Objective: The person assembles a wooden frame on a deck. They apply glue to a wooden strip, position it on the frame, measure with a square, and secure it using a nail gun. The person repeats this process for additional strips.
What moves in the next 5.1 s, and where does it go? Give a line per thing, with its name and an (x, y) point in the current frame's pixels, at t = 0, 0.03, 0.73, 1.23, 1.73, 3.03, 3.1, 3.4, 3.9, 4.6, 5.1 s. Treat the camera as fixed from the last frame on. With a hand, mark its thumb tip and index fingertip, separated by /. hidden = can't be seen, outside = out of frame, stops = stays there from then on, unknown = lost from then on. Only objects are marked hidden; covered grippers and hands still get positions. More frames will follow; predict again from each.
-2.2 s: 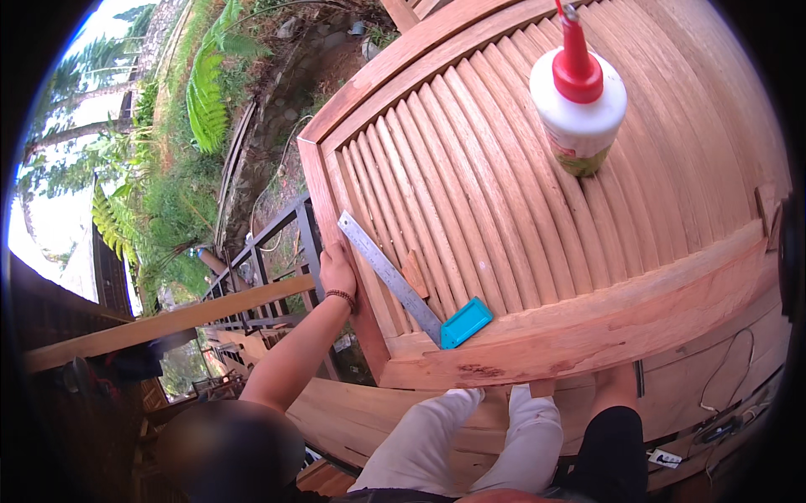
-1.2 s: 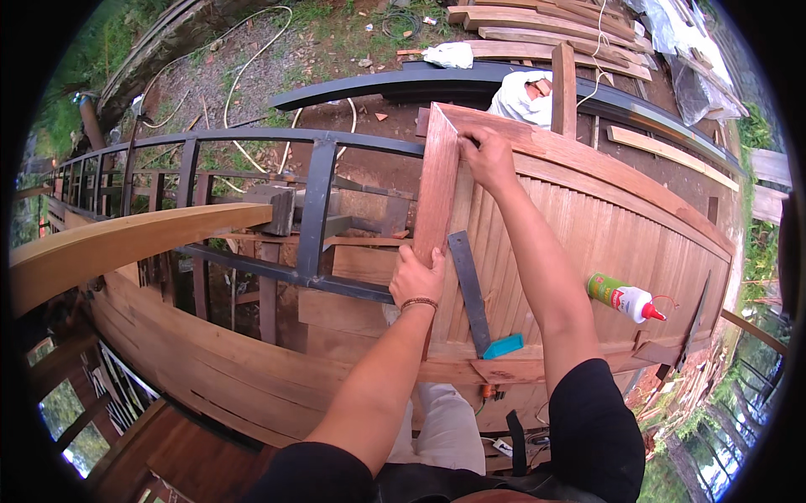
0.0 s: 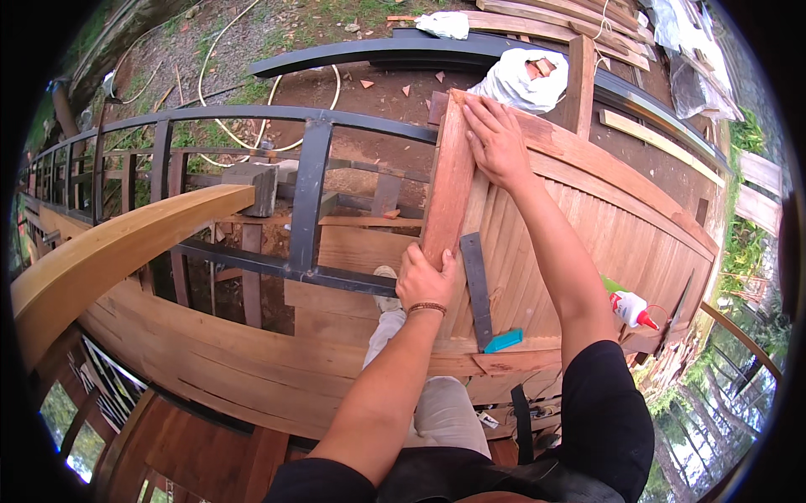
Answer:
white glue bottle with red nozzle: (626, 306) (626, 306) (626, 306) (626, 306) (626, 306) (626, 306) (626, 306) (626, 306) (612, 312) (497, 364) (501, 334)
short mitred wooden strip: (442, 226) (443, 227) (444, 218) (443, 218) (441, 220) (398, 218) (392, 210) (433, 248) stops
left hand: (446, 252)/(416, 246) (446, 252)/(416, 246) (444, 248)/(412, 242) (444, 248)/(412, 243) (441, 248)/(411, 244) (403, 203)/(366, 196) (389, 198)/(351, 192) (540, 255)/(535, 211) (606, 308)/(622, 280) (415, 391)/(421, 369) (419, 387)/(420, 367)
right hand: (472, 130)/(467, 104) (472, 133)/(469, 107) (437, 138)/(459, 95) (440, 145)/(465, 98) (438, 134)/(467, 92) (434, 433)/(433, 435) (417, 438)/(416, 439) (428, 422)/(423, 423) (441, 435)/(449, 429) (476, 358)/(492, 355) (481, 328)/(491, 327)

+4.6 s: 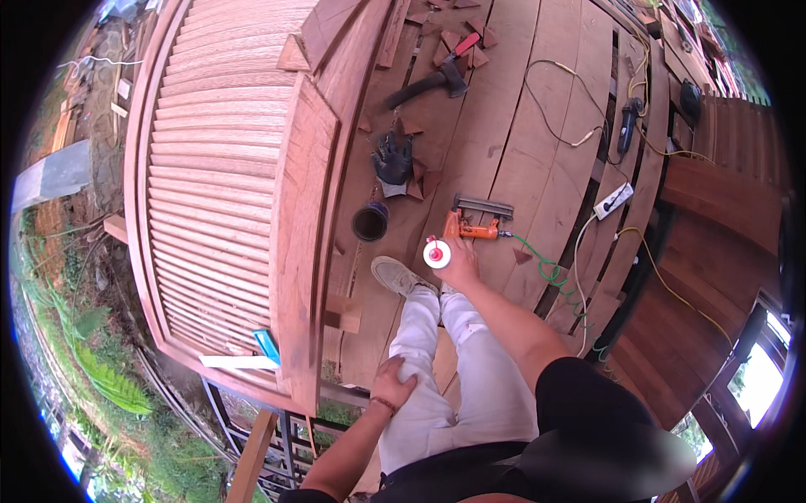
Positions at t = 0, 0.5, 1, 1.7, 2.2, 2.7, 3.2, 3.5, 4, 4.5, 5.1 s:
white glue bottle with red nozzle: (437, 254) (415, 219) (414, 219) (414, 219) (414, 219) hidden hidden hidden hidden hidden hidden
left hand: (417, 375)/(401, 353) (405, 374)/(393, 357) (409, 361)/(395, 343) (429, 264)/(420, 258) (392, 247)/(381, 244) (474, 243)/(460, 240) (634, 289)/(623, 288) (573, 261)/(564, 246) (599, 251)/(592, 246) (571, 425)/(568, 421) (524, 451)/(524, 448)
right hand: (436, 266)/(443, 240) (417, 233)/(425, 214) (528, 364)/(531, 361) (567, 360)/(564, 360) (524, 399)/(519, 395) (503, 392)/(506, 387) (604, 361)/(601, 362) (590, 381)/(584, 381) (420, 416)/(415, 413) (438, 425)/(430, 420) (434, 488)/(433, 483)

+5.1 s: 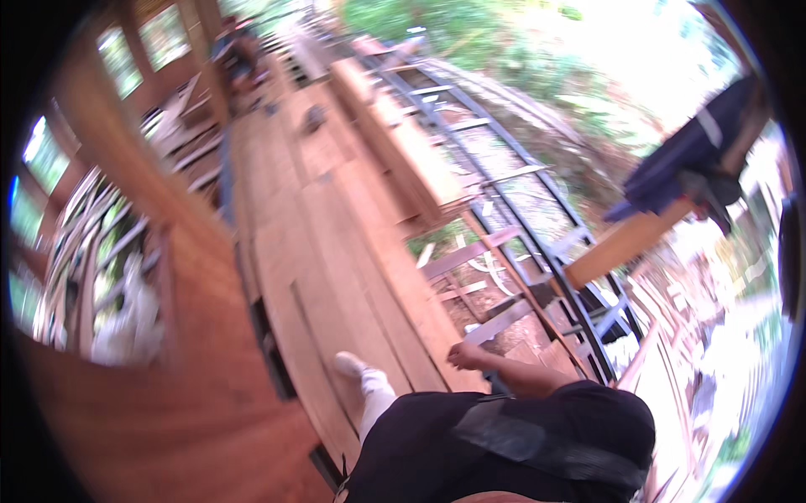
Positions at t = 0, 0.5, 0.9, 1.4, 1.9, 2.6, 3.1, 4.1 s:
left hand: (356, 447)/(356, 446) (238, 318)/(240, 320) (262, 271)/(264, 277) (252, 265)/(256, 267) (218, 196)/(223, 200) (210, 187)/(217, 189) (177, 225)/(182, 225) (153, 246)/(156, 242)
right hand: (448, 360)/(447, 360) (399, 302)/(404, 305) (389, 231)/(391, 235) (283, 142)/(286, 145) (274, 143)/(279, 141) (171, 165)/(172, 165) (149, 192)/(151, 192) (121, 251)/(122, 253)

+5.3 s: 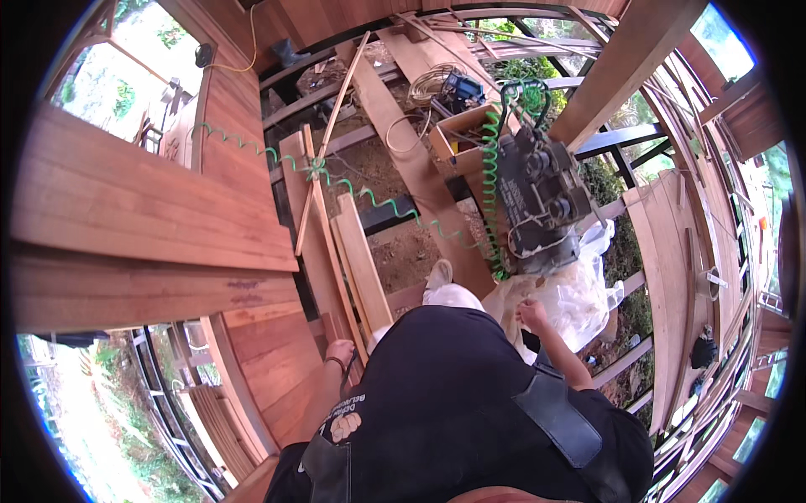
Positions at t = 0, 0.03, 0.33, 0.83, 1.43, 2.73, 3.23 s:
left hand: (348, 344)/(352, 345) (348, 331)/(352, 332) (352, 274)/(354, 278) (370, 252)/(371, 261) (353, 146)/(356, 152) (335, 109)/(333, 113) (329, 32)/(331, 34)
right hand: (516, 318)/(514, 321) (523, 305)/(521, 308) (537, 261)/(536, 266) (524, 226)/(524, 230) (493, 103)/(494, 108) (450, 63)/(452, 64) (427, 19)/(429, 23)

